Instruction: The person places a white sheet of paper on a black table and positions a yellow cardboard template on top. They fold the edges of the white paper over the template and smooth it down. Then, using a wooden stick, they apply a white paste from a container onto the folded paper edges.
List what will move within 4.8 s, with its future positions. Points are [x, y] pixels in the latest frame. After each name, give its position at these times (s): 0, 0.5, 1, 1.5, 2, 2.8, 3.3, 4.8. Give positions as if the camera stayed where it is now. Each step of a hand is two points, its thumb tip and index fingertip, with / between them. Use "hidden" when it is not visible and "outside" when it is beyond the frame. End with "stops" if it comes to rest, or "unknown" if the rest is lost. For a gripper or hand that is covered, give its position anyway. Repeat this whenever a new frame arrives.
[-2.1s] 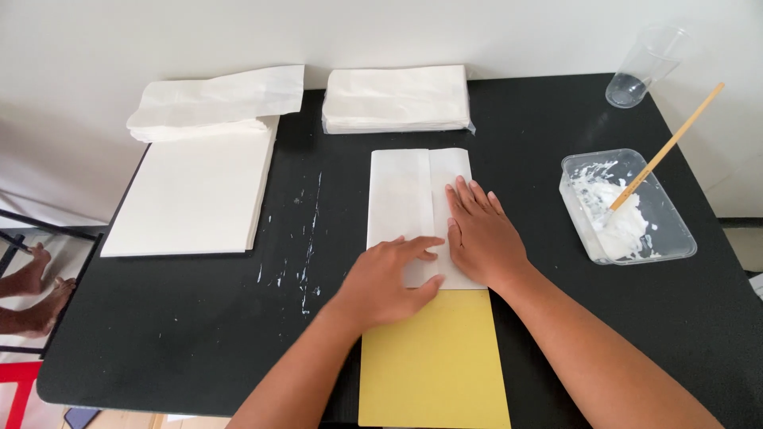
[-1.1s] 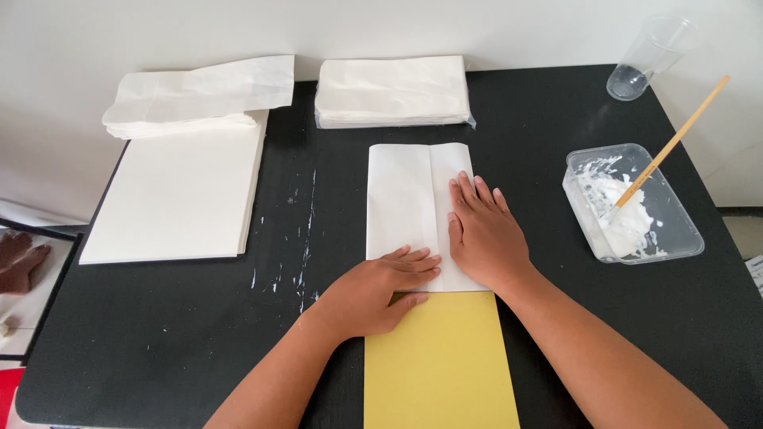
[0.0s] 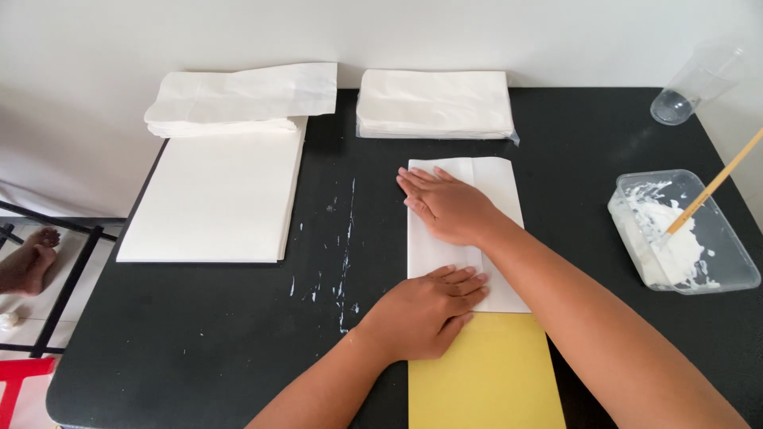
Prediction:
yellow cardboard template: [477, 341] [477, 341] [477, 341] [477, 341] [477, 341] [477, 341] [475, 343] [497, 344]
left hand: [469, 313]/[488, 290] [467, 313]/[487, 290] [473, 325]/[485, 294] [450, 331]/[428, 282] [413, 251]/[412, 224] [447, 219]/[437, 191] [542, 326]/[514, 258] [481, 273]/[503, 247]
right hand: [409, 200]/[397, 178] [405, 186]/[397, 155] [426, 232]/[413, 203] [432, 228]/[414, 202] [433, 227]/[418, 198] [457, 210]/[440, 179] [460, 201]/[447, 169] [500, 257]/[488, 220]

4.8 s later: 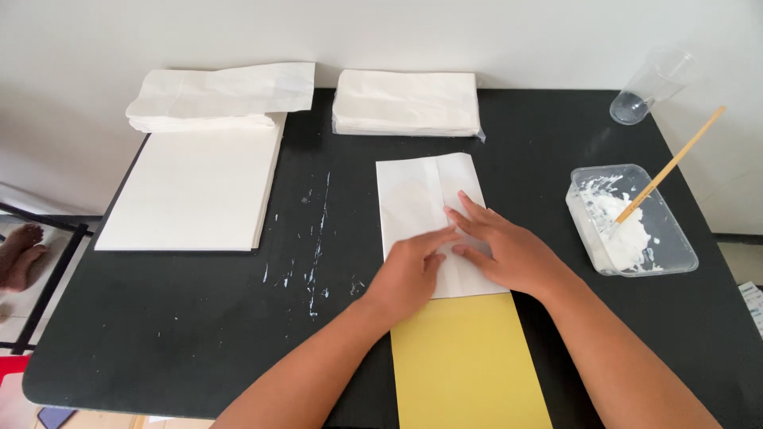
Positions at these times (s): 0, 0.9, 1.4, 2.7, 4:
folded white paper sheet: [436, 226] [451, 231] [452, 231] [457, 230] [462, 239]
left hand: [441, 259]/[461, 235] [445, 258]/[441, 221] [418, 222]/[412, 198] [410, 241]/[399, 216] [419, 262]/[415, 229]
right hand: [459, 245]/[450, 211] [453, 245]/[445, 216] [456, 247]/[444, 218] [478, 225]/[467, 202] [475, 225]/[469, 205]

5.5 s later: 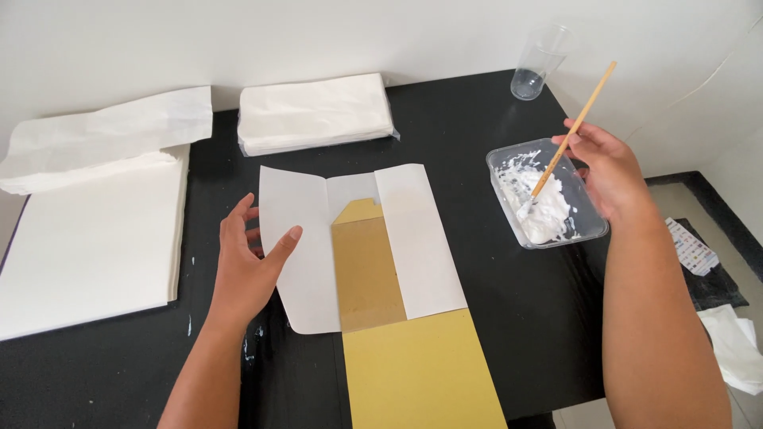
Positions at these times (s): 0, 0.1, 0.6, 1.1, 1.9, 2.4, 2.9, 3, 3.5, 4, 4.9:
long wooden glue brush: [569, 137] [568, 135] [635, 95] [633, 105] [612, 110] [627, 103] [636, 111] [646, 111] [646, 111] [656, 109] [644, 116]
right hand: [570, 136]/[560, 125] [570, 134]/[561, 125] [602, 112]/[611, 112] [586, 119]/[593, 126] [587, 121]/[583, 122] [594, 116]/[591, 113] [603, 116]/[604, 112] [615, 110]/[609, 113] [616, 109]/[615, 120] [622, 109]/[623, 121] [623, 113]/[625, 125]

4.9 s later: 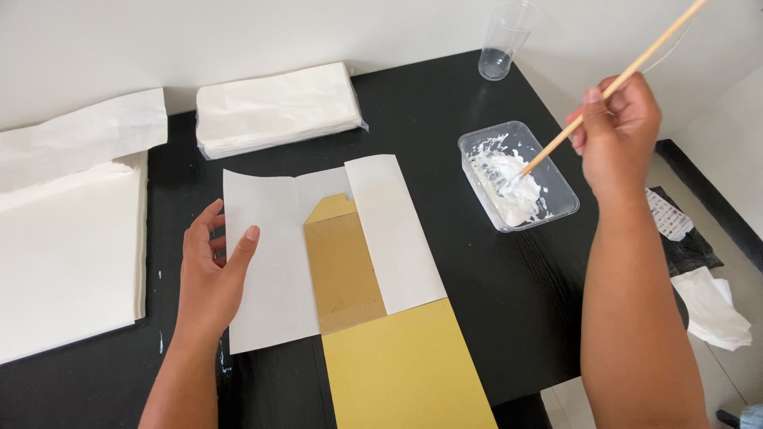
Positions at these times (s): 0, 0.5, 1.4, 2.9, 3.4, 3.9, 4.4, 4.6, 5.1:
long wooden glue brush: [609, 91] [625, 103] [612, 91] [617, 109] [593, 110] [344, 165] [277, 200] [270, 210] [275, 207]
left hand: [251, 231]/[220, 203] [251, 232]/[214, 199] [254, 232]/[242, 203] [258, 235]/[251, 214] [396, 306]/[382, 264] [416, 320]/[372, 256] [409, 315]/[366, 260] stops
right hand: [588, 89]/[592, 101] [630, 83]/[620, 95] [600, 80]/[601, 96] [617, 98]/[610, 101] [612, 81]/[601, 89] [351, 144]/[345, 139] [260, 225]/[257, 221] [253, 237]/[250, 232] [260, 228]/[256, 223]

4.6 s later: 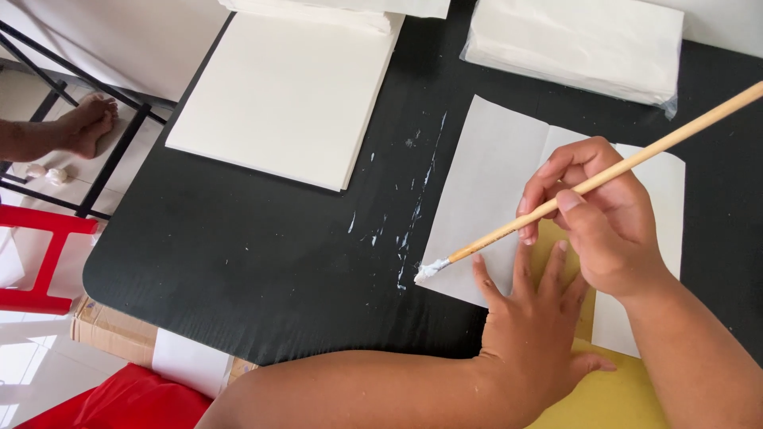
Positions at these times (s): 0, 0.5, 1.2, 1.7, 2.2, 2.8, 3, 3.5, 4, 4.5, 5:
long wooden glue brush: [606, 176] [610, 175] [615, 176] [600, 187] [633, 180] [653, 175] [652, 173] [640, 184] [644, 173] [642, 152] [585, 128]
left hand: [615, 363]/[587, 266] [616, 362]/[586, 269] [616, 365]/[583, 266] [616, 365]/[582, 262] [616, 364]/[585, 267] [621, 365]/[585, 265] [615, 351]/[573, 252] [606, 346]/[574, 242] [607, 347]/[576, 245] [606, 347]/[573, 251] [606, 347]/[572, 253]
right hand: [557, 194]/[546, 184] [565, 187]/[558, 178] [558, 189]/[553, 182] [557, 194]/[554, 186] [574, 186]/[574, 179] [624, 165]/[628, 159] [620, 162]/[625, 157] [582, 184]/[586, 175] [589, 172]/[595, 166] [603, 148]/[606, 145] [558, 122]/[572, 133]

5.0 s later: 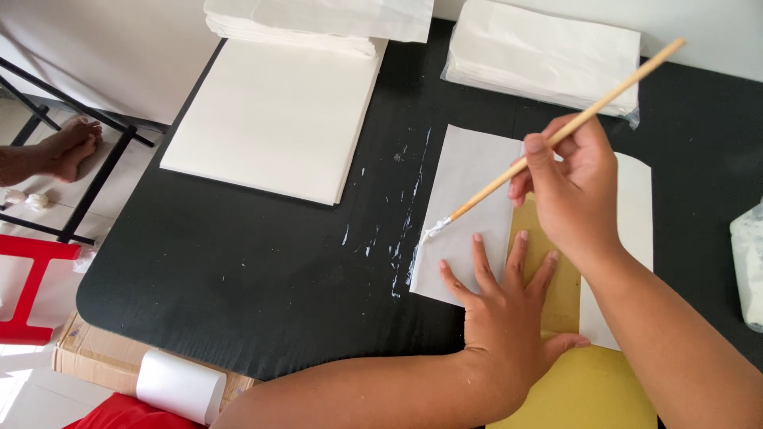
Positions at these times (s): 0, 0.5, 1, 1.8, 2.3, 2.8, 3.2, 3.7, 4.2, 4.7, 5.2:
long wooden glue brush: [556, 138] [542, 123] [570, 113] [572, 120] [583, 115] [593, 95] [581, 92] [562, 80] [516, 81] [524, 81] [520, 91]
right hand: [532, 133]/[545, 142] [524, 116]/[532, 125] [538, 115]/[542, 116] [538, 125]/[543, 127] [551, 114]/[557, 118] [553, 98]/[559, 102] [544, 97]/[550, 99] [546, 61]/[548, 63] [513, 48]/[526, 62] [522, 49]/[534, 65] [519, 56]/[529, 71]

